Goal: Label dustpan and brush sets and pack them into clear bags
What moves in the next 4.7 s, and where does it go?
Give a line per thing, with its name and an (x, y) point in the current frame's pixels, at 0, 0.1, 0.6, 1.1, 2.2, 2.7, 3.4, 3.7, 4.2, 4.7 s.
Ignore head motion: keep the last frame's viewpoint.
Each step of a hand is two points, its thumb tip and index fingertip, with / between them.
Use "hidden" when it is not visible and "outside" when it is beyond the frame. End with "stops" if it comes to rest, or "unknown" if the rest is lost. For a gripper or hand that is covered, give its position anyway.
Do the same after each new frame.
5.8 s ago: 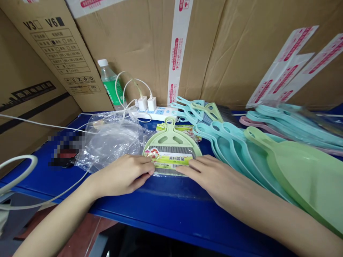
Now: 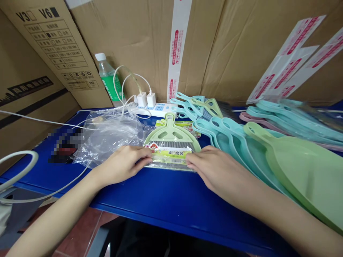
left hand: (150, 158)/(151, 163) (150, 157)/(152, 162) (150, 155)/(149, 158) (153, 156)/(166, 156) (147, 158)/(154, 156) (146, 158)/(150, 160) (147, 159)/(163, 154) (150, 161)/(164, 155) (146, 161)/(157, 157) (141, 157)/(149, 158)
right hand: (195, 160)/(193, 173) (198, 160)/(193, 172) (199, 157)/(189, 161) (183, 159)/(176, 161) (198, 163)/(188, 165) (204, 166)/(192, 169) (199, 163)/(181, 159) (191, 164)/(173, 157) (200, 164)/(188, 166) (210, 165)/(195, 169)

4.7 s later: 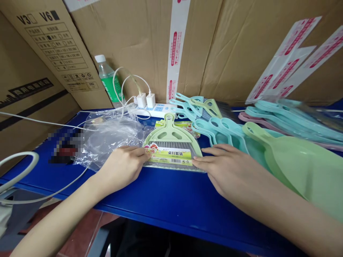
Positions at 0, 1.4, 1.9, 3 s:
left hand: (141, 157)/(149, 159) (143, 150)/(146, 133) (139, 146)/(142, 128) (150, 144)/(137, 130)
right hand: (210, 165)/(194, 170) (199, 149)/(187, 131) (199, 140)/(194, 127) (186, 139)/(180, 131)

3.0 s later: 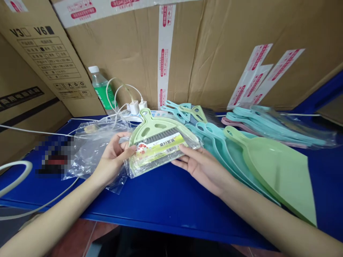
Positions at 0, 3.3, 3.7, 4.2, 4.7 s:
bagged green dustpan and brush set with label: (158, 144) (274, 111) (279, 110) stops
left hand: (142, 149)/(130, 137) (148, 159)/(144, 166) (146, 159)/(144, 165) (148, 159)/(145, 165) (149, 161)/(145, 168)
right hand: (175, 143)/(170, 137) (273, 109)/(258, 104) (277, 109)/(259, 102) unknown

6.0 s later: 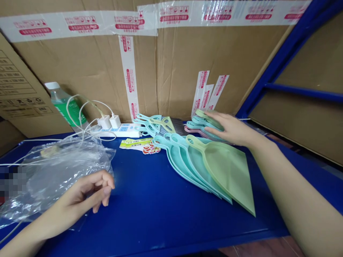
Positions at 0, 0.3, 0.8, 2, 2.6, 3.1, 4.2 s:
light green dustpan: (227, 169) (227, 169) (227, 169) (204, 164) (142, 189) (143, 187) (144, 185)
green hand brush with gray bristles: (168, 125) (168, 125) (168, 125) (168, 125) (168, 125) (168, 125) (157, 123)
left hand: (111, 186)/(112, 196) (112, 185)/(113, 196) (157, 178)/(154, 182) (171, 142)/(172, 149) (101, 182)/(110, 193) (100, 194)/(103, 204) (102, 191)/(104, 200)
right hand: (203, 127)/(198, 114) (198, 130)/(193, 122) (197, 130)/(190, 122) (201, 126)/(190, 130) (183, 140)/(173, 138) (152, 144)/(154, 138) (153, 131)/(153, 123)

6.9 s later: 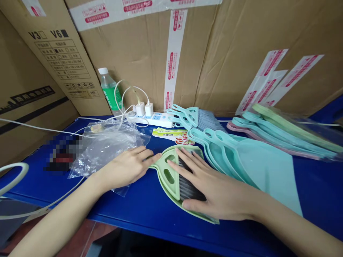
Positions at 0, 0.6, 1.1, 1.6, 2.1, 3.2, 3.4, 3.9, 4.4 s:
light green dustpan: (185, 183) (190, 182) (190, 181) (188, 181) (188, 181) (185, 189) (185, 190) (180, 196) (178, 197)
green hand brush with gray bristles: (180, 181) (183, 180) (182, 177) (180, 177) (181, 177) (180, 185) (179, 185) (175, 191) (171, 194)
left hand: (150, 165)/(162, 158) (159, 171)/(169, 165) (156, 157)/(156, 162) (159, 163)/(156, 166) (160, 166)/(155, 167) (154, 162)/(152, 168) (155, 160)/(151, 168) (151, 167)/(145, 176) (143, 171)/(139, 180)
right hand: (180, 206)/(165, 161) (176, 192)/(167, 161) (176, 193)/(169, 161) (175, 192)/(172, 157) (175, 195)/(173, 159) (176, 207)/(165, 163) (176, 205)/(165, 162) (184, 145)/(178, 145) (171, 139)/(171, 133)

